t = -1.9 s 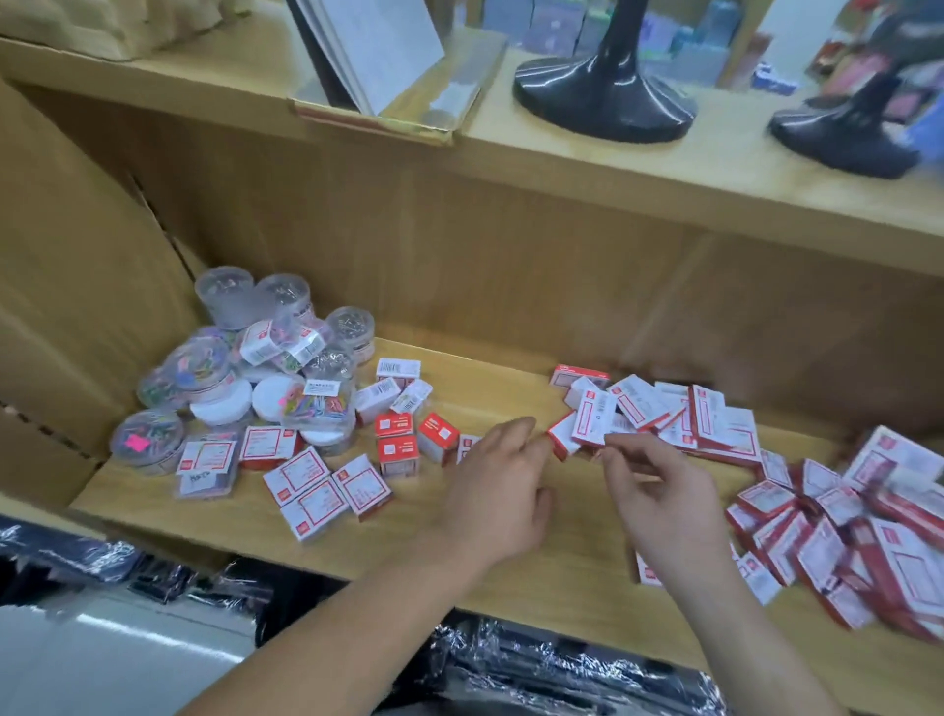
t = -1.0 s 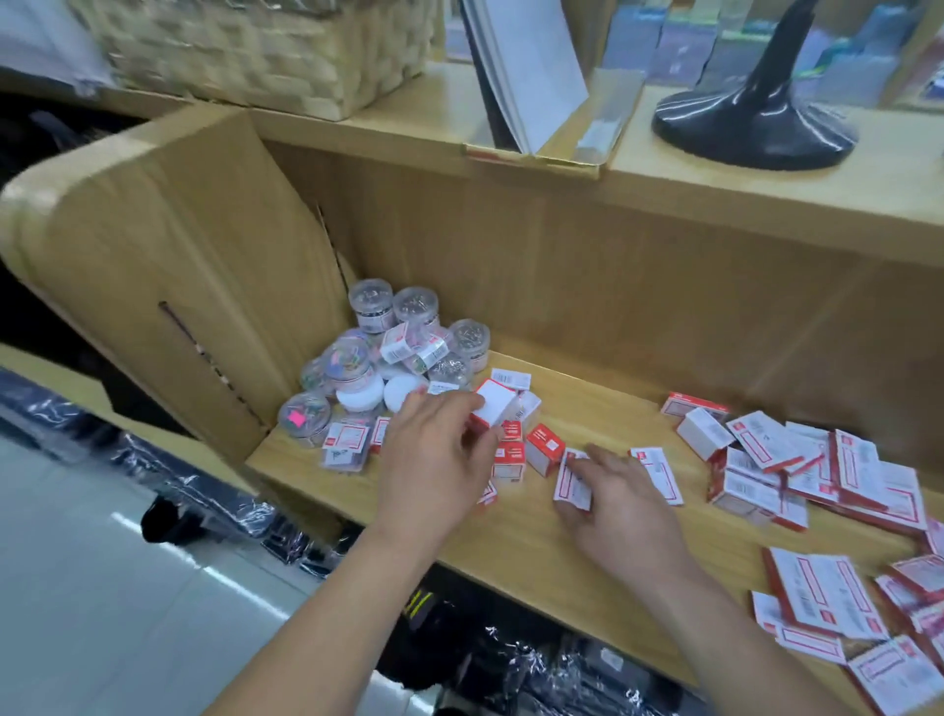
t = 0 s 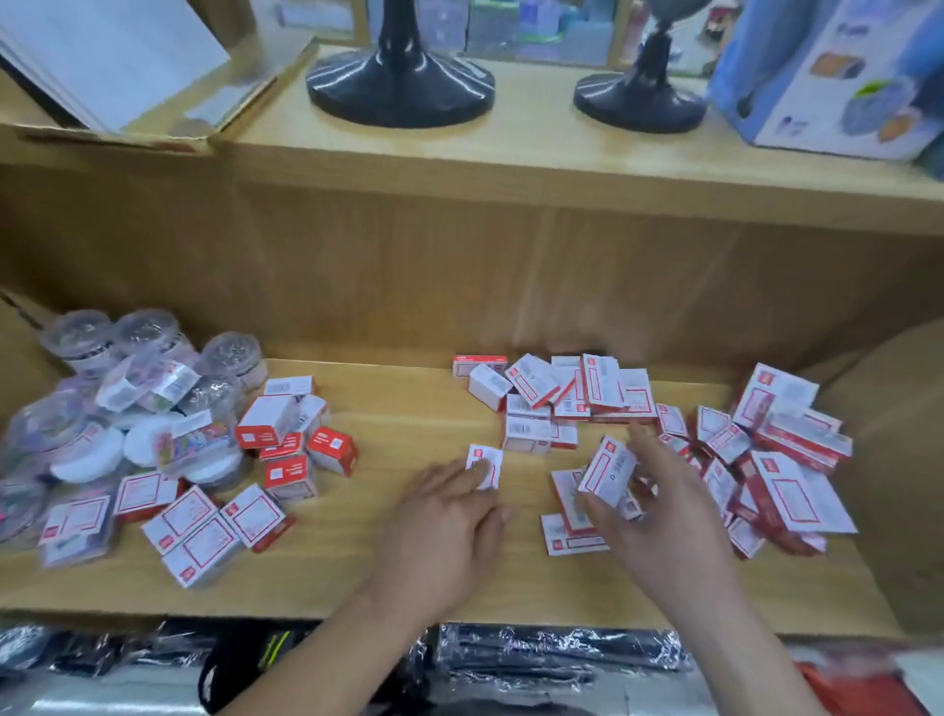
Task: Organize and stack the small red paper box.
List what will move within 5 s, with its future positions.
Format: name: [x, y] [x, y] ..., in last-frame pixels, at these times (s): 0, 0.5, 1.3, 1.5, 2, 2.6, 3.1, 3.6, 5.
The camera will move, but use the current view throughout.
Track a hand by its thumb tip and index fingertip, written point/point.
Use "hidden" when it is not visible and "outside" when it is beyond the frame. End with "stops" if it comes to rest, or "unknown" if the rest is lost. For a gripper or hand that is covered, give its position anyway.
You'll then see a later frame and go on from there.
small flat red-white box: [484, 465] [521, 491] hidden hidden hidden hidden hidden hidden hidden
small flat red-white box: [608, 469] [679, 524] hidden hidden hidden hidden hidden hidden hidden
small flat red-white box: hidden [612, 490] [612, 490] [613, 489] [614, 485] [628, 475] [767, 562] [799, 573] hidden
small flat red-white box: [572, 500] [572, 500] [572, 500] [573, 502] [574, 507] [552, 515] [681, 541] [731, 566] hidden
left hand: [501, 518]/[499, 509] [525, 518]/[519, 484] [759, 495]/[737, 468] [669, 528]/[674, 497] [611, 550]/[583, 506] [553, 559]/[552, 535] [682, 593]/[686, 557] [739, 628]/[735, 582] [547, 407]/[530, 366]
right hand: [580, 502]/[625, 429] [648, 551]/[682, 484] [803, 487]/[830, 468] [732, 501]/[738, 483] [610, 495]/[621, 480] [619, 489]/[626, 460] [755, 584]/[763, 551] [786, 601]/[802, 572] [588, 392]/[600, 377]

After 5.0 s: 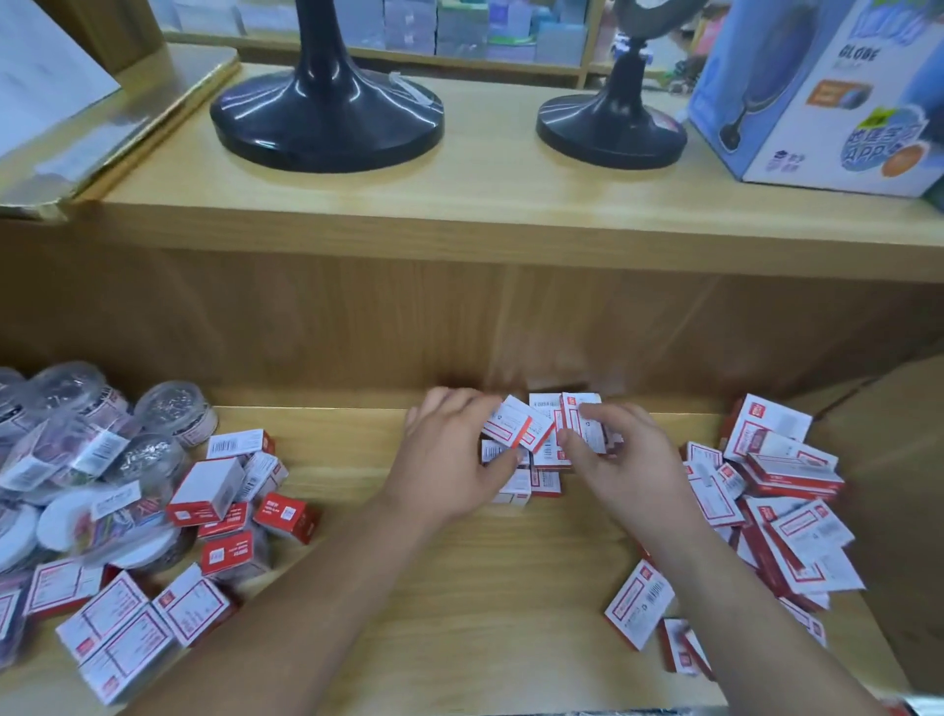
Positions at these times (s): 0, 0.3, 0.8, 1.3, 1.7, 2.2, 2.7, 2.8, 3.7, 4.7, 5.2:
flat red-white barcode box: hidden hidden [554, 437] [554, 437] [554, 437] [556, 438] [549, 430] [548, 436] hidden [544, 463] [544, 463]
large red-white box: hidden hidden hidden hidden hidden hidden hidden hidden [631, 436] [631, 436] [596, 428]
large red-white box: hidden hidden hidden [569, 419] [569, 419] [561, 415] [568, 411] [574, 410] [609, 426] [741, 540] [725, 522]
small flat red-white box: [581, 422] [587, 421] [664, 456] [701, 504] [662, 499] hidden hidden hidden hidden hidden hidden
left hand: [520, 454]/[501, 406] [523, 450]/[523, 405] [497, 441]/[534, 404] [595, 568]/[649, 525] [577, 579]/[615, 515] [572, 475]/[540, 427] [552, 470]/[544, 424] [551, 469]/[549, 426] [602, 460]/[574, 403] [687, 561]/[663, 498] [529, 523]/[519, 470]
right hand: [564, 435]/[577, 415] [566, 429]/[581, 409] [651, 470]/[661, 434] [701, 525]/[714, 493] [648, 509]/[650, 482] [594, 441]/[591, 406] [577, 419]/[574, 397] [568, 411]/[581, 384] [744, 461]/[724, 422] [701, 455]/[710, 441] [567, 446]/[606, 412]

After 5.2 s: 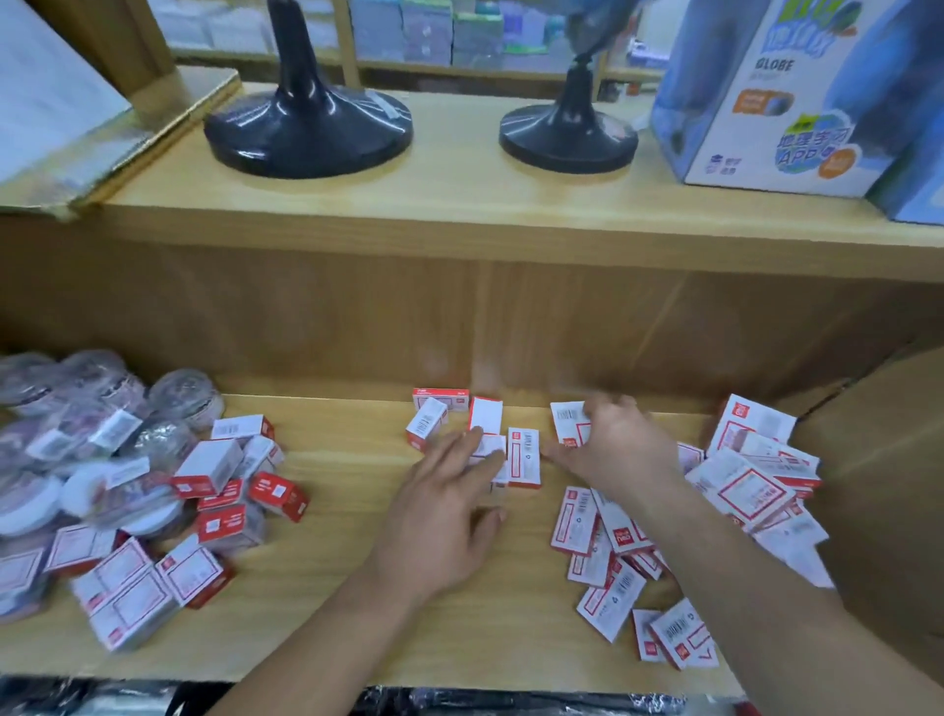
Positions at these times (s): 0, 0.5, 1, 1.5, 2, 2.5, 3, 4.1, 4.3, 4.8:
slim red-white box: [441, 397] [441, 397] [441, 397] [441, 397] [441, 397] [441, 397] [441, 397] [441, 397] [443, 400] [439, 428]
chunky red-white box: [485, 415] [485, 415] [485, 415] [485, 415] [485, 415] [485, 415] [485, 415] [486, 412] [500, 416] [525, 433]
chunky red-white barcode box: [426, 422] [426, 422] [426, 422] [426, 422] [433, 413] [427, 461] [426, 477] stops
pair of chunky red-white boxes: [483, 464] [483, 464] [481, 463] [480, 461] [478, 460] [459, 494] stops
flat red-white barcode box: [522, 456] [522, 456] [522, 456] [522, 456] [519, 463] [515, 458] [514, 469] [460, 489] stops
large red-white box: [572, 424] [585, 394] [674, 405] [650, 427] stops
large red-white box: [657, 502] [648, 484] stops
left hand: [501, 512]/[496, 462] [481, 481]/[484, 441] [532, 486]/[539, 451] [528, 485]/[530, 452] [443, 464]/[451, 406] [424, 493]/[426, 437] [414, 545]/[408, 463] [414, 426]/[416, 406] [407, 409]/[429, 389] [430, 422]/[424, 415]
right hand: [543, 440]/[585, 409] [560, 412]/[585, 379] [646, 415]/[678, 385] [632, 423]/[646, 406] [460, 497]/[485, 432] [454, 482]/[495, 469] [509, 496]/[491, 428] [445, 415]/[493, 424] [469, 421]/[494, 413] [494, 427]/[501, 397]

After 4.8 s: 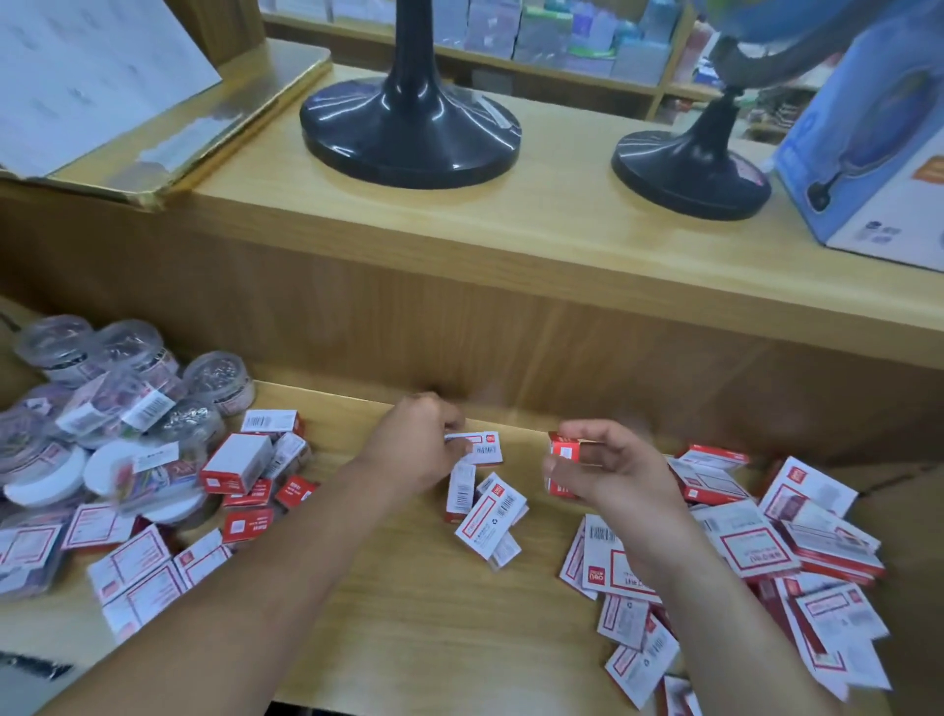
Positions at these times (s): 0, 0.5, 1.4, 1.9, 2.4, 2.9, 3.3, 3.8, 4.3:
slim red-white box: [474, 446] [465, 467] [353, 505] [569, 622] [615, 611] hidden hidden hidden hidden
chunky red-white box: [562, 464] [556, 503] [385, 553] [284, 583] stops
chunky red-white barcode box: [460, 489] [460, 489] [460, 489] [460, 489] [460, 489] [460, 489] [463, 521] [403, 515] [378, 530]
pair of chunky red-white boxes: [501, 540] [501, 540] [501, 540] [501, 540] [501, 540] [501, 540] [489, 519] [431, 537] [420, 509]
flat red-white barcode box: [490, 518] [490, 518] [490, 518] [490, 518] [490, 518] [490, 518] [505, 533] [419, 553] [429, 551]
left hand: [467, 441]/[461, 431] [448, 489]/[446, 473] [335, 508]/[341, 499] [512, 587]/[522, 580] [471, 594]/[478, 550] [470, 633]/[478, 579] [385, 643]/[395, 598] [408, 636]/[384, 530] [432, 606]/[417, 514]
right hand: [544, 465]/[555, 432] [559, 499]/[559, 461] [367, 576]/[367, 576] [593, 603]/[600, 588] [652, 572]/[649, 543] [535, 594]/[546, 543] [454, 560]/[487, 479] [412, 615]/[432, 512] [461, 591]/[441, 509]

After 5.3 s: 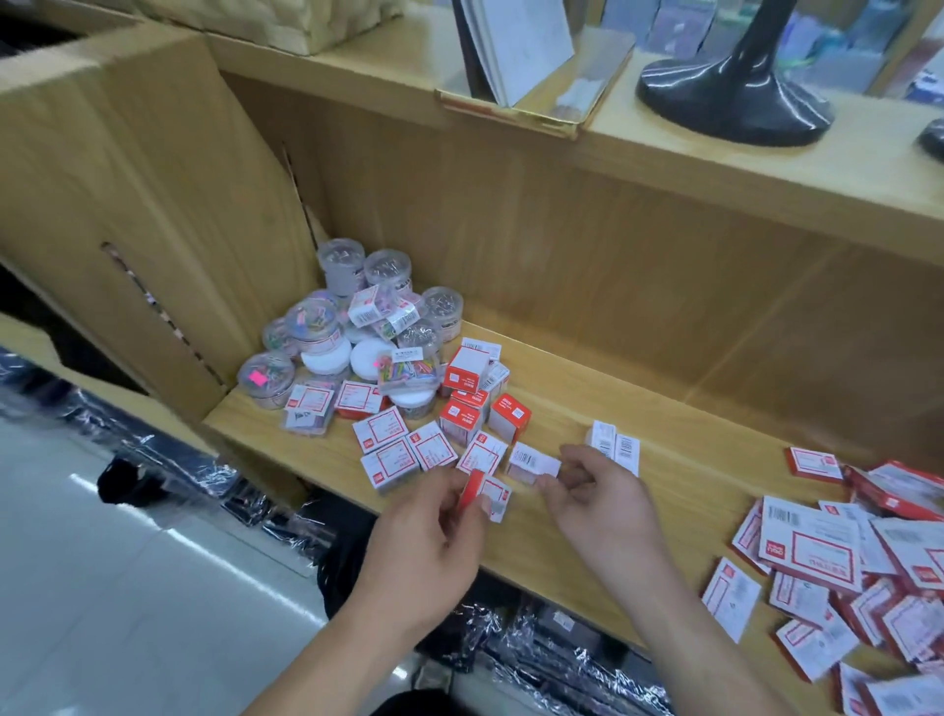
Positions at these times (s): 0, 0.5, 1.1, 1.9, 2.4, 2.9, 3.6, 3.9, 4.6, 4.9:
pair of chunky red-white boxes: [614, 447] [602, 444] [533, 399] stops
flat red-white barcode box: [470, 492] [477, 476] [473, 460] [608, 467] [646, 469] [801, 592] [738, 604] stops
left hand: [480, 500]/[479, 494] [487, 486]/[485, 485] [471, 466]/[475, 470] [534, 469]/[541, 456] [637, 485]/[639, 464] [806, 620]/[842, 580] outside outside/[937, 681] [843, 689]/[830, 616] [782, 643]/[794, 587]
right hand: [542, 477]/[550, 463] [576, 462]/[596, 421] [556, 427]/[555, 403] [615, 439]/[619, 437] [664, 457]/[674, 449] outside outside outside outside [799, 682]/[828, 609]

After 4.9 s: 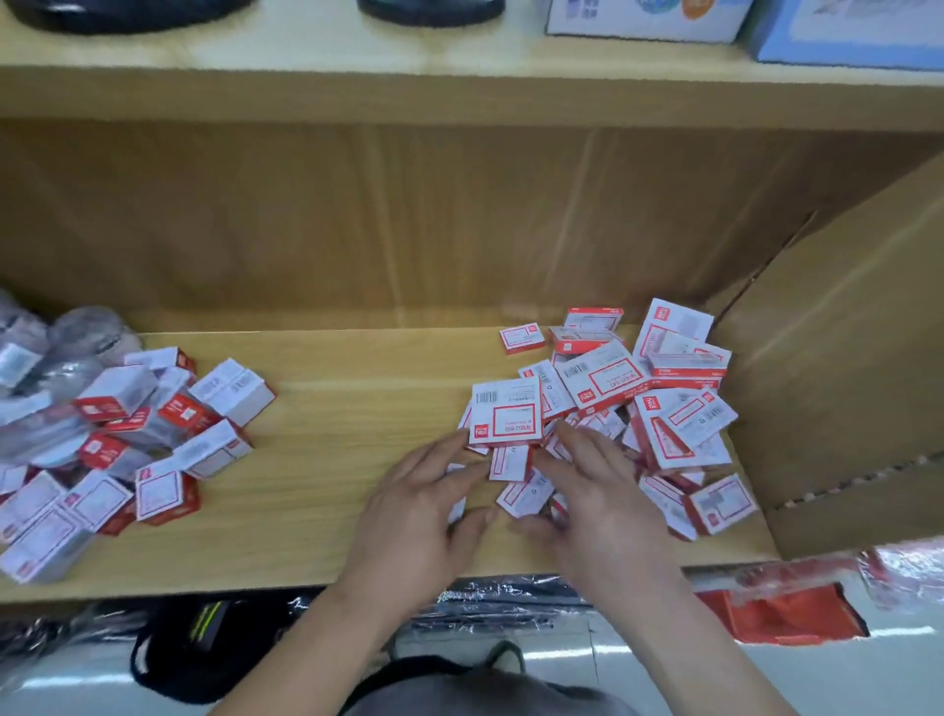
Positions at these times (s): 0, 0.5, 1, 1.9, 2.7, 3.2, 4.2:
chunky red-white barcode box: [212, 449] [212, 449] [212, 449] [213, 414] [205, 415] stops
pair of chunky red-white boxes: [233, 391] [233, 391] [233, 391] [227, 368] stops
flat red-white barcode box: [456, 495] [435, 470] [434, 459] [401, 452] stops
large red-white box: [506, 410] [506, 410] [469, 393] [400, 389] [400, 389] [401, 377] [422, 335]
left hand: [492, 512]/[492, 459] [454, 502]/[433, 463] [434, 498]/[433, 447] [206, 491]/[202, 434] [128, 531]/[126, 486] [395, 453]/[409, 405] [557, 398]/[537, 356]
right hand: [521, 536]/[529, 462] [509, 465]/[523, 405] [489, 418]/[486, 373] [225, 422]/[233, 360] [173, 474]/[161, 452] [442, 398]/[458, 383] [603, 376]/[623, 338]

